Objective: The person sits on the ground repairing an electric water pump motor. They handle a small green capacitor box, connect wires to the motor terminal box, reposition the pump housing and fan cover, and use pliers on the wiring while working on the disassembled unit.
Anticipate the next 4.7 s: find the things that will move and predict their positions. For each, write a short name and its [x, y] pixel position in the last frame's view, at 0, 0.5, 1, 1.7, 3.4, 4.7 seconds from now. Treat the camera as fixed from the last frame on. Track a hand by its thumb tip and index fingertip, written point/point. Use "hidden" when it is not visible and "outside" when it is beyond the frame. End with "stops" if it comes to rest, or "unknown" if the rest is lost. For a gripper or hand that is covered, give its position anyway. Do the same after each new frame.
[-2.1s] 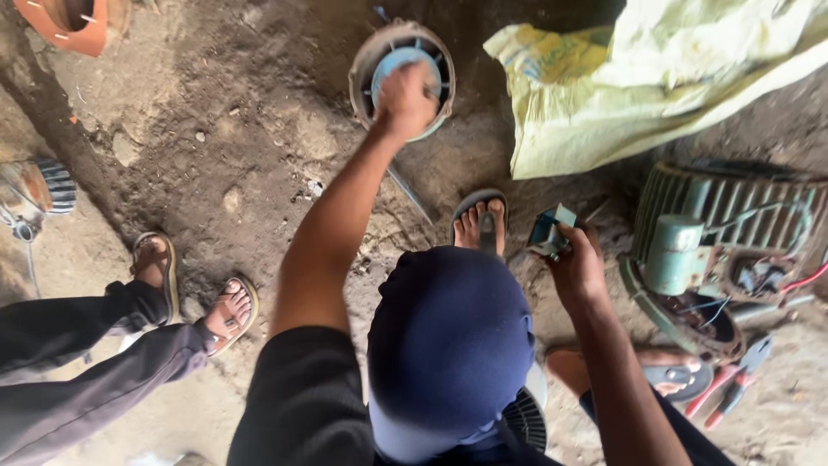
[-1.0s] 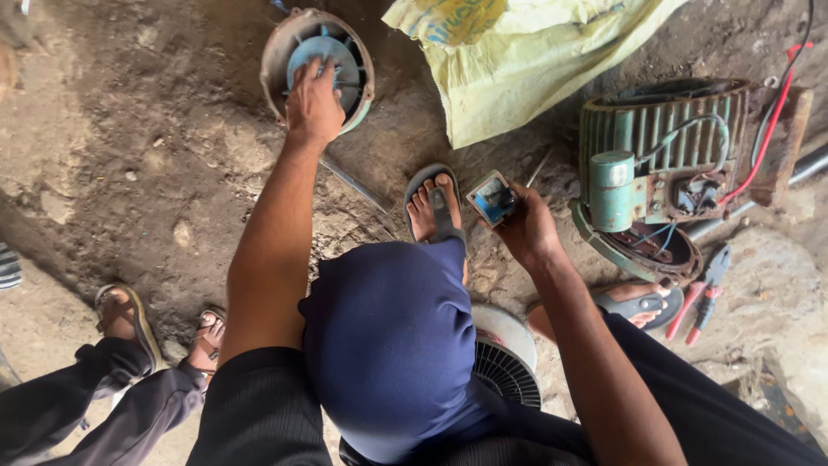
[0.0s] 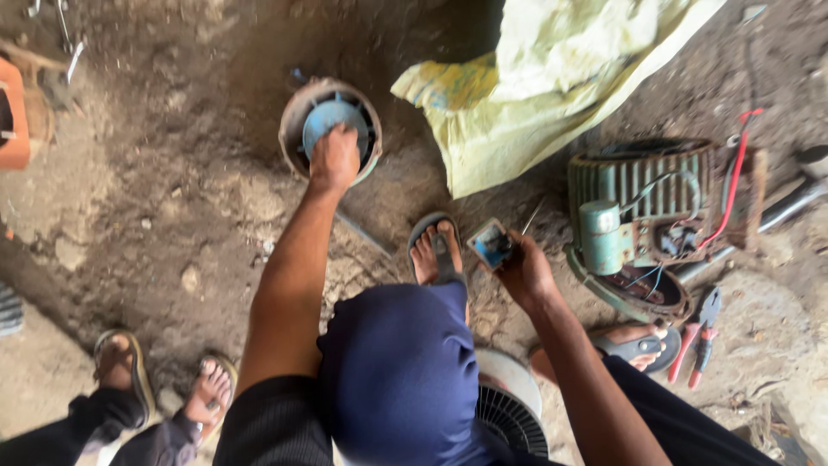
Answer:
small blue-green terminal box cover: [492, 245] [479, 239] [482, 258] [487, 247] [342, 157] [342, 157]
left hand: [353, 141]/[354, 137] [426, 193]/[428, 190] [485, 245]/[491, 243] [468, 240]/[472, 236] [469, 308]/[469, 287] [621, 235]/[648, 216]
right hand: [513, 230]/[492, 228] [497, 219]/[480, 221] [496, 229]/[475, 229] [491, 227]/[472, 225] [759, 292]/[761, 297] [680, 321]/[710, 334]

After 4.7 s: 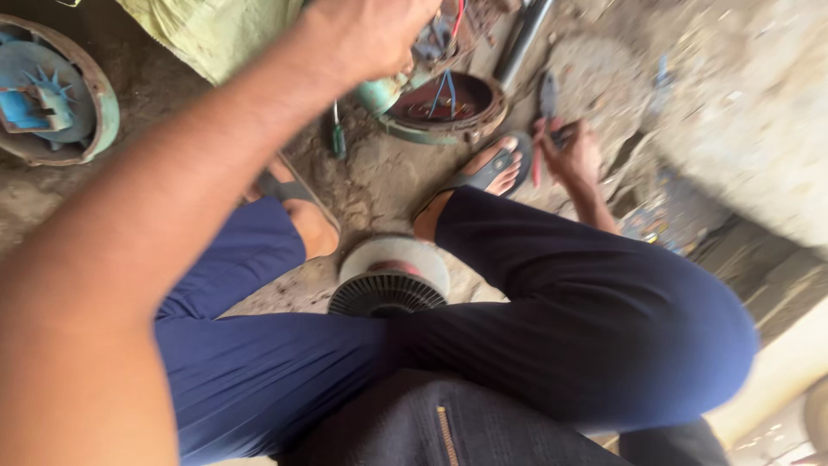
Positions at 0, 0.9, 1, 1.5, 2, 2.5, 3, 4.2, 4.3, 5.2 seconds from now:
red-handled pliers: [547, 123] outside outside [493, 142] [502, 125] [498, 118] [496, 121] [453, 24] stops
left hand: [406, 59]/[418, 21] [429, 50]/outside [441, 76]/[421, 9] [452, 32]/[447, 7] [463, 25]/outside [457, 30]/[457, 3] [460, 32]/[462, 7] [450, 31]/[452, 2] [450, 33]/[449, 5] [448, 37]/[447, 9]
right hand: [531, 124]/[564, 123] outside outside [515, 139]/[502, 141] [528, 120]/[519, 123] [532, 112]/[519, 123] [516, 123]/[514, 127] [462, 47]/[485, 49] [458, 47]/[483, 48] [466, 59]/[477, 35]

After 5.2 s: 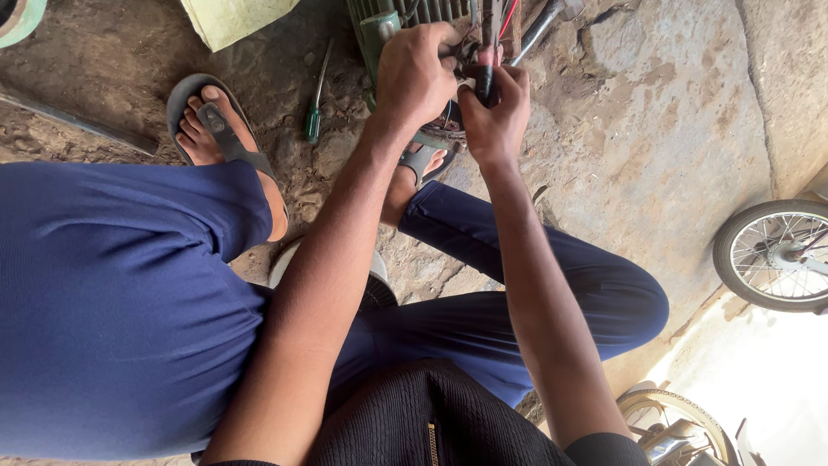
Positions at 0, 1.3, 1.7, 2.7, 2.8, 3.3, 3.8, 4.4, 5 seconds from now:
red-handled pliers: [488, 52] [468, 154] stops
left hand: [449, 61]/[454, 38] [440, 167]/[424, 103] [442, 163]/[420, 108] [430, 156]/[428, 107] [423, 151]/[422, 107] [417, 135]/[429, 90] [442, 155]/[426, 101] [444, 155]/[429, 102] [447, 157]/[434, 107]
right hand: [463, 83]/[475, 67] [483, 56]/[483, 63] [493, 63]/[492, 66] [496, 70]/[487, 75] [502, 70]/[495, 76] [488, 58]/[483, 73] [462, 83]/[462, 72] [473, 74]/[468, 66] [454, 71]/[456, 68]

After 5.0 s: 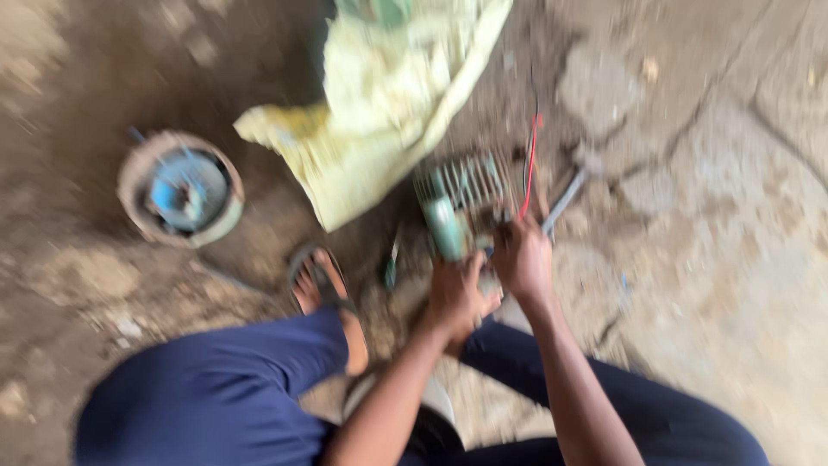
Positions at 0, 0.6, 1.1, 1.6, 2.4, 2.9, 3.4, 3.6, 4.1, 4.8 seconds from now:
round green motor end cover with rusty interior: [481, 274] [484, 269] [483, 272] [486, 268] [487, 269] [489, 265] [494, 265] stops
left hand: [500, 295]/[485, 255] [484, 276]/[487, 243] [488, 275]/[486, 245] [481, 273]/[485, 244] [500, 289]/[481, 250] [499, 291]/[484, 253] [498, 292]/[484, 253] [498, 289]/[485, 255] stops

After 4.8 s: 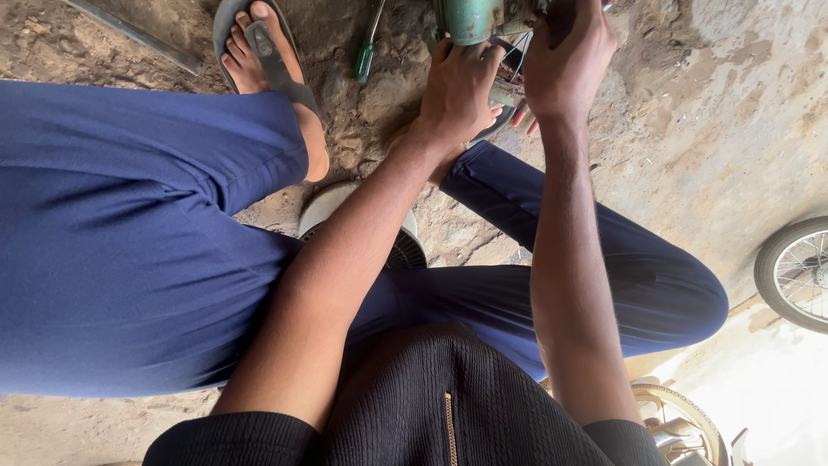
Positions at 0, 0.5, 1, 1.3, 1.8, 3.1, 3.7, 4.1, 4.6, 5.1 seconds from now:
left hand: [499, 103]/[497, 48] [499, 107]/[495, 53] [497, 109]/[495, 50] [500, 110]/[494, 51] [500, 109]/[497, 49] [505, 105]/[499, 41] [498, 109]/[495, 51] [492, 104]/[489, 75] outside/[541, 17] outside/[498, 23]
right hand: [545, 17]/[552, 11] [549, 12]/[551, 26] [552, 13]/[549, 31] [546, 18]/[553, 13] [549, 20]/[553, 22] [547, 33]/[556, 27] [539, 21]/[549, 11] [555, 45]/[560, 40] [500, 54]/[507, 27] [554, 39]/[555, 33]

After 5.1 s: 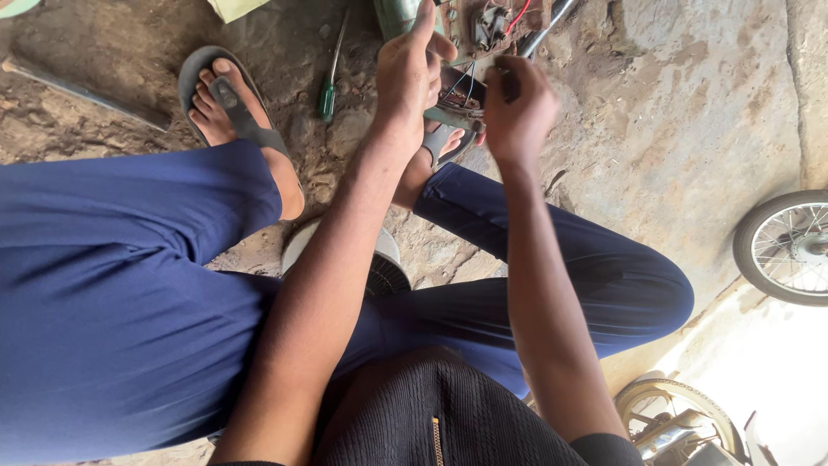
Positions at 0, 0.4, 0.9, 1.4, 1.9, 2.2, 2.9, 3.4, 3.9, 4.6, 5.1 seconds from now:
left hand: [426, 14]/[445, 56] [457, 19]/[470, 59] [464, 31]/[459, 52] [460, 34]/[453, 46] [448, 49]/[439, 54] [454, 75]/[454, 68] [465, 64]/[457, 44] [466, 63]/[476, 53] [456, 75]/[469, 64] [460, 70]/[473, 68] [461, 77]/[469, 75]
right hand: [499, 64]/[500, 59] [482, 60]/[487, 52] [471, 46]/[483, 41] [470, 55]/[477, 36] [493, 60]/[494, 42] [493, 59]/[493, 52] [478, 52]/[483, 42] [476, 49]/[483, 37] [477, 39]/[483, 32] [483, 54]/[491, 35] [481, 53]/[489, 32]

